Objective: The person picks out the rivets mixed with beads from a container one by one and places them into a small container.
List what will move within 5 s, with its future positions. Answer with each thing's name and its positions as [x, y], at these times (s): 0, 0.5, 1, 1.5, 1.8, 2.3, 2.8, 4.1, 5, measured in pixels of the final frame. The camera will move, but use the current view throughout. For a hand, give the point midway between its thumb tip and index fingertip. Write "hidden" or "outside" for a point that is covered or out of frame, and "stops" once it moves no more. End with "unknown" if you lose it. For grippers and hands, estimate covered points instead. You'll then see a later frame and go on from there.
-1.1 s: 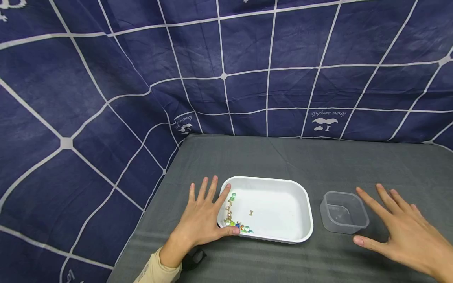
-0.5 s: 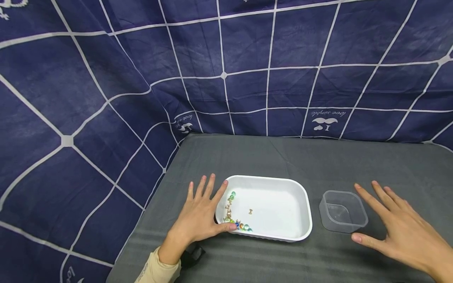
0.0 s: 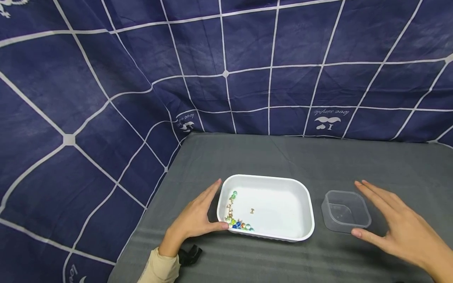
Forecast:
right hand: [355, 213] [347, 210] [332, 203] [326, 197] [321, 194] [314, 192] [304, 189] [276, 178] [263, 172]

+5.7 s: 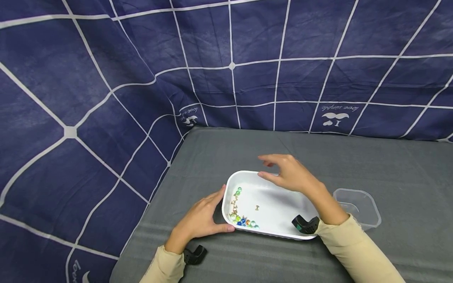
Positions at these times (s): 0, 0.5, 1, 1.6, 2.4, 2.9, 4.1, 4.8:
small brass rivet: [257, 208] [257, 208] [257, 208] [257, 207] [258, 206] [258, 205] [259, 201] [261, 195]
right hand: [257, 168] [252, 174] [252, 192] [256, 210] [257, 212] [258, 210] [259, 204] [261, 199]

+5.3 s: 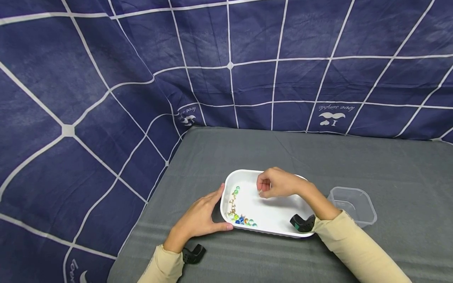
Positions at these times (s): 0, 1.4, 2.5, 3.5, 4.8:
small brass rivet: [260, 192] [270, 191] [286, 191] [308, 184] [339, 172]
right hand: [260, 196] [269, 195] [286, 195] [308, 190] [340, 178]

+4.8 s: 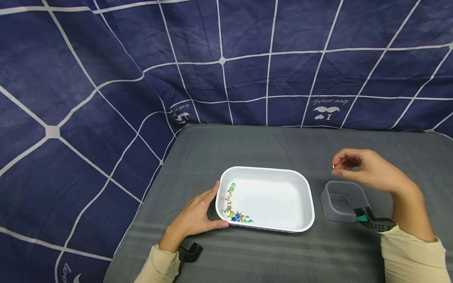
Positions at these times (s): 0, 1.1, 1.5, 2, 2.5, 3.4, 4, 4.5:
right hand: [335, 172] [349, 173] [348, 174] [343, 174] [335, 174] [316, 171] [302, 170] [294, 170]

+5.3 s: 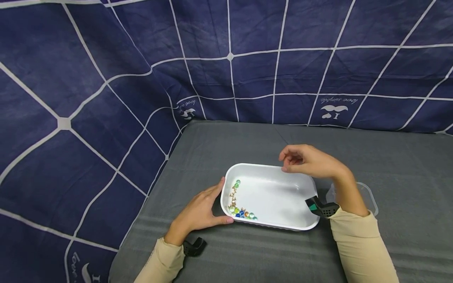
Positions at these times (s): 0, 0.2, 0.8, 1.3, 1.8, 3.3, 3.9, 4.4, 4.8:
right hand: [281, 168] [278, 169] [261, 175] [254, 174] [248, 175] [240, 200] [241, 210] stops

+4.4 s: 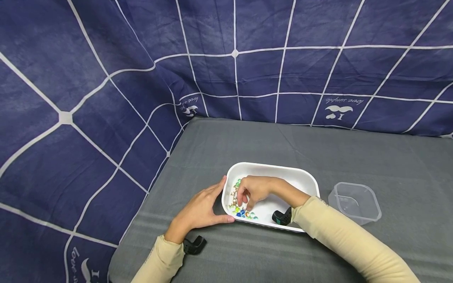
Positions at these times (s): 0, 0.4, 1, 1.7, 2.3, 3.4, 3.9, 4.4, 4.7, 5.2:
small brass rivet: [243, 208] [244, 207] [244, 203] [244, 199] [243, 197] [252, 181] [261, 179] [269, 179] [274, 180] [282, 183]
right hand: [242, 212] [243, 213] [243, 210] [242, 205] [241, 201] [249, 186] [260, 183] [268, 184] [274, 184] [281, 187]

